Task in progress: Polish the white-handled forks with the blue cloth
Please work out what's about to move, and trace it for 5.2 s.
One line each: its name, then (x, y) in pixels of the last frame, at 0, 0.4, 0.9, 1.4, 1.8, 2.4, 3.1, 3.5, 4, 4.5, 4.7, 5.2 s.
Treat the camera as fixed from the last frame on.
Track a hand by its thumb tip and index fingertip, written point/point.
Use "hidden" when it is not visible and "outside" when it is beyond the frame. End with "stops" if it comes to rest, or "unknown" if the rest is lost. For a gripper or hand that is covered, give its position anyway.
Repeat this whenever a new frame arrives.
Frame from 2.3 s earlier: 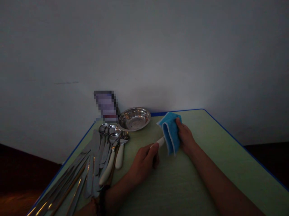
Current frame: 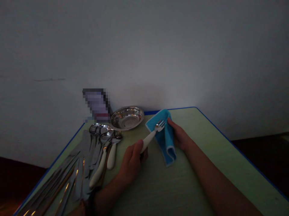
white-handled fork: (150, 137) (154, 140) (153, 140) (155, 141) (153, 136) (156, 139) (153, 135) (154, 136) (155, 137) (157, 138) stops
blue cloth: (163, 133) (168, 133) (163, 138) (163, 137) (168, 128) (163, 132) (164, 127) (161, 132) (161, 133) (162, 133) stops
left hand: (143, 139)/(144, 159) (146, 141)/(147, 160) (145, 141)/(146, 158) (151, 145)/(151, 160) (149, 143)/(149, 157) (156, 148)/(155, 157) (151, 143)/(151, 155) (153, 144)/(152, 155) (155, 145)/(154, 156) (156, 146)/(155, 157) stops
right hand: (166, 120)/(159, 123) (171, 121)/(166, 123) (161, 131)/(158, 122) (161, 126)/(157, 124) (172, 115)/(163, 118) (159, 129)/(158, 129) (167, 118)/(162, 120) (164, 121)/(157, 125) (158, 130)/(157, 129) (159, 128)/(159, 130) (160, 125)/(160, 128) (161, 123)/(161, 126)

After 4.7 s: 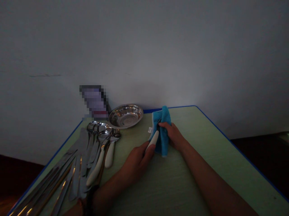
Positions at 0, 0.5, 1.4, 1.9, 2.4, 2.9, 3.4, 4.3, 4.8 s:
white-handled fork: (155, 137) (155, 138) (154, 134) (154, 137) (154, 136) (153, 138) (154, 137) (149, 133) (147, 130)
blue cloth: (161, 131) (162, 130) (162, 127) (160, 128) (155, 127) (157, 127) (156, 129) (157, 128) (157, 132)
left hand: (155, 145)/(155, 156) (155, 146)/(154, 157) (152, 143)/(152, 154) (153, 144)/(152, 157) (153, 144)/(151, 157) (155, 147)/(154, 157) (153, 144)/(151, 157) (143, 135)/(144, 145) (133, 133)/(136, 130)
right hand: (159, 123)/(159, 126) (160, 121)/(159, 124) (171, 114)/(160, 116) (166, 120)/(159, 120) (158, 125)/(158, 121) (159, 120)/(157, 123) (159, 129)/(158, 126) (158, 124)/(157, 123) (156, 130)/(154, 125)

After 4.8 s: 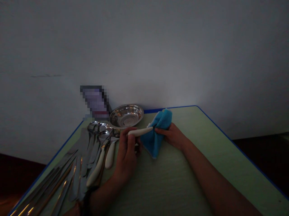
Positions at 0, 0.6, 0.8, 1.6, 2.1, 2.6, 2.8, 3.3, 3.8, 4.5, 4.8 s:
white-handled fork: (147, 131) (146, 130) (147, 132) (147, 141) (151, 137) (148, 136) (144, 131) (147, 134) (153, 137) (146, 134) (140, 130)
blue cloth: (157, 132) (158, 140) (161, 144) (158, 143) (159, 131) (159, 126) (162, 120) (156, 125) (157, 129) (154, 130) (148, 126)
left hand: (133, 133)/(136, 130) (134, 133)/(138, 138) (136, 136)/(138, 134) (139, 138)/(143, 142) (146, 142)/(144, 139) (141, 140)/(141, 138) (139, 138)/(139, 135) (145, 141)/(146, 131) (154, 147)/(153, 134) (140, 134)/(143, 137) (137, 132)/(142, 139)
right hand: (156, 130)/(154, 126) (155, 131)/(153, 130) (156, 134)/(155, 133) (156, 136)/(152, 132) (159, 120)/(157, 122) (163, 118)/(161, 118) (167, 115)/(165, 114) (163, 116)/(157, 117) (158, 123)/(154, 124) (154, 122)/(153, 124) (147, 118)/(148, 124)

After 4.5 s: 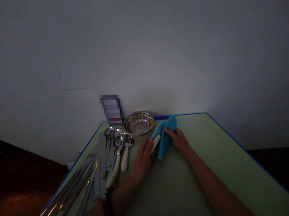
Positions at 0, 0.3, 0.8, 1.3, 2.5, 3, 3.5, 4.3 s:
white-handled fork: (157, 140) (152, 136) (155, 139) (159, 133) hidden (153, 133) (155, 136) (155, 134)
blue cloth: (165, 136) (158, 132) (159, 134) (163, 129) (166, 128) (159, 133) stops
left hand: (152, 140)/(155, 142) (150, 138)/(154, 145) (153, 141)/(156, 149) (149, 142)/(151, 139) unknown
right hand: (164, 128)/(163, 130) (157, 125)/(159, 130) (162, 127)/(162, 129) (167, 125)/(167, 126) (179, 119)/(168, 121) (162, 124)/(160, 126) (164, 123)/(161, 128) (163, 125)/(160, 124)

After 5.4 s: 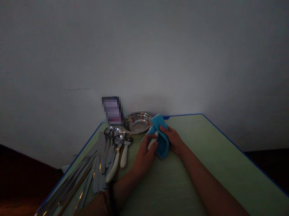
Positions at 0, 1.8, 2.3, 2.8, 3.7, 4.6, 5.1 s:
blue cloth: (159, 135) (160, 133) (161, 134) (161, 133) (165, 132) stops
right hand: (160, 127)/(158, 128) (160, 123)/(159, 125) (159, 129)/(159, 125) (162, 122)/(160, 124) (165, 122)/(164, 124) (168, 120)/(163, 121) (163, 123)/(162, 124)

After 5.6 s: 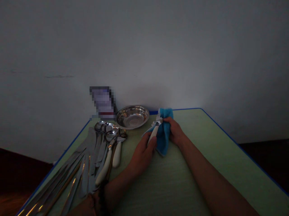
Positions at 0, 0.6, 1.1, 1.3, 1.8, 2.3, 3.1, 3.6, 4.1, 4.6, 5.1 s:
blue cloth: (163, 130) (163, 129) (162, 130) (162, 130) (162, 129) (162, 126) (159, 125) (159, 128) (160, 129) (164, 121) (163, 122)
right hand: (163, 119)/(161, 120) (164, 117)/(162, 119) (163, 119)/(161, 120) (163, 119)/(162, 120) (162, 118)/(161, 120) (168, 113)/(163, 115) (164, 114)/(156, 117) (162, 115)/(158, 114) (161, 124)/(156, 125) (167, 115)/(162, 116) (164, 120)/(159, 120)

